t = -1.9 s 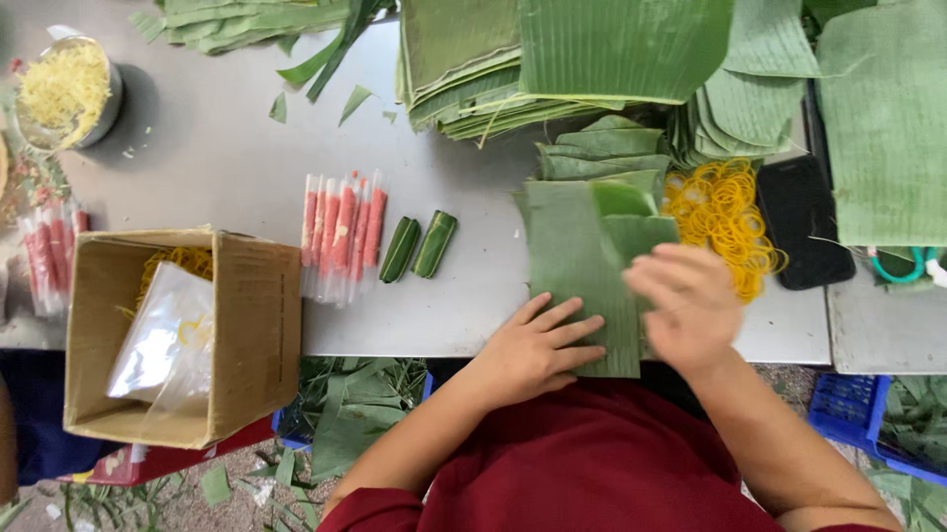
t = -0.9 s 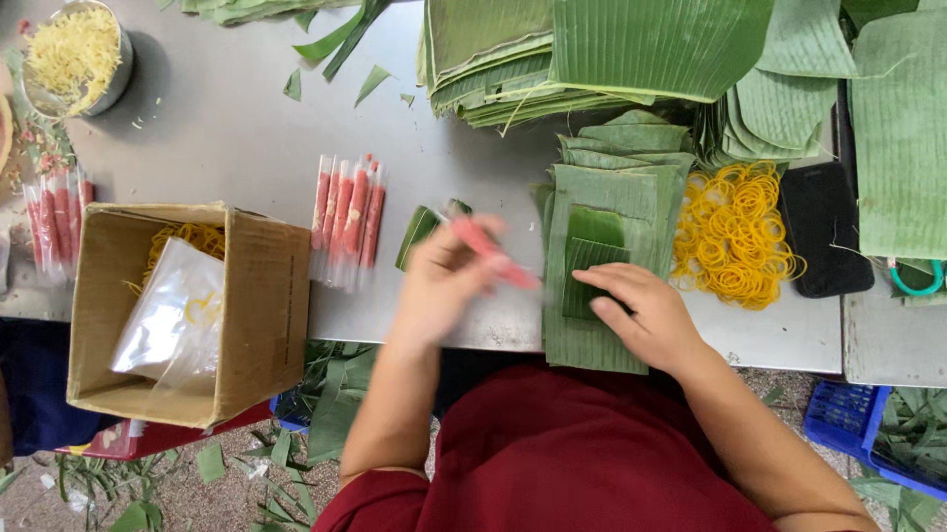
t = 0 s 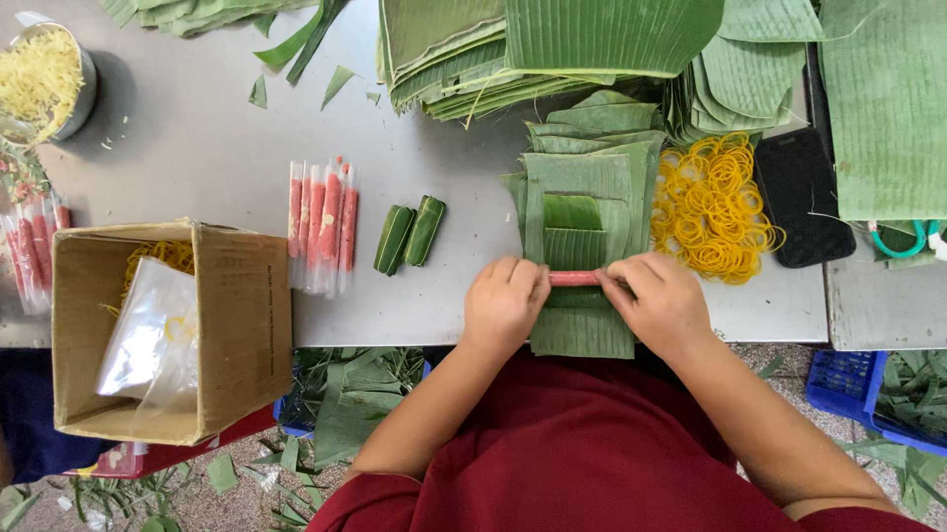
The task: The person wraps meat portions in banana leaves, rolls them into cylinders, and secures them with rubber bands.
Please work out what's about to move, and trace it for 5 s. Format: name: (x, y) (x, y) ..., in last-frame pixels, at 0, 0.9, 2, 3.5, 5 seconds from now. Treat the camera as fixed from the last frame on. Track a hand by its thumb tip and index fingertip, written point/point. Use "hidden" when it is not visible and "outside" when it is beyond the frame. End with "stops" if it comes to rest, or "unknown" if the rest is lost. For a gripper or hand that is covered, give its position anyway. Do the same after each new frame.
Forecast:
small dark green banana leaf pieces: (574, 247) (570, 236) (585, 281) hidden hidden
rectangular banana leaf wrapper: (577, 236) (577, 236) (575, 244) (583, 241) (636, 346)
left hand: (550, 274)/(536, 281) (563, 261)/(559, 243) (571, 291)/(567, 283) (563, 261)/(558, 237) (587, 362)/(583, 245)
right hand: (599, 283)/(609, 278) (586, 267)/(584, 243) (594, 303)/(591, 279) (589, 264)/(586, 234) (613, 374)/(600, 296)

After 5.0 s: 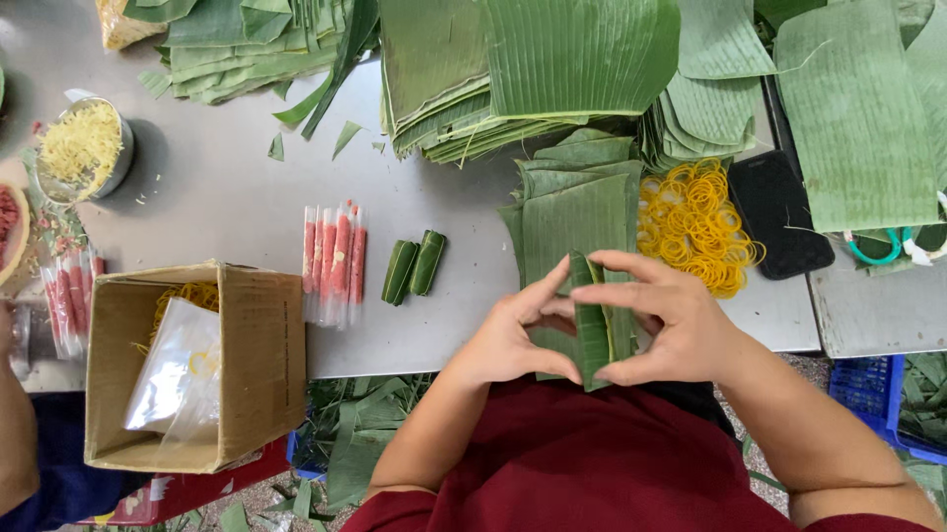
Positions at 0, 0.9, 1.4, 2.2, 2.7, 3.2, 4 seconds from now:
rectangular banana leaf wrapper: (592, 321) (607, 333) (615, 338) (609, 327) (589, 293) (602, 313) (542, 294)
yellow rubber band: hidden hidden hidden hidden hidden (623, 281) (593, 314)
left hand: (576, 361)/(567, 254) (563, 321)/(628, 333) (605, 387)/(609, 291) (607, 373)/(603, 281) (593, 344)/(582, 251) (595, 364)/(578, 266) (570, 323)/(503, 242)
right hand: (598, 368)/(578, 295) (590, 335)/(587, 319) (615, 298)/(598, 297) (675, 198)/(682, 194) (688, 201)/(697, 198) (619, 305)/(607, 304) (641, 342)/(596, 321)

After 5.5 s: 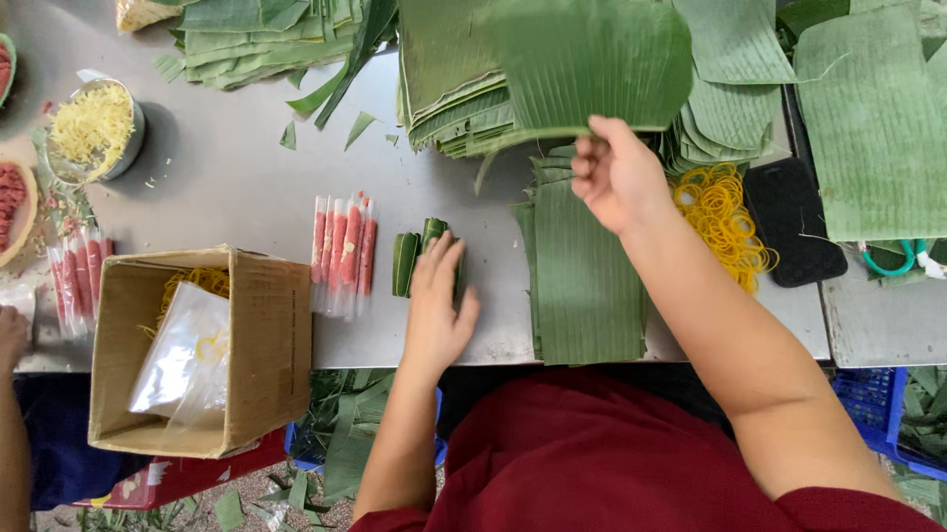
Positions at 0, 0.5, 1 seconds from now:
large glossy banana leaf: (595, 65) (558, 230) (651, 215)
left hand: (467, 291)/(459, 244) (533, 237)/(541, 219) (452, 223)/(466, 202)
right hand: (598, 127)/(597, 142) (595, 254)/(581, 243) (638, 302)/(618, 315)

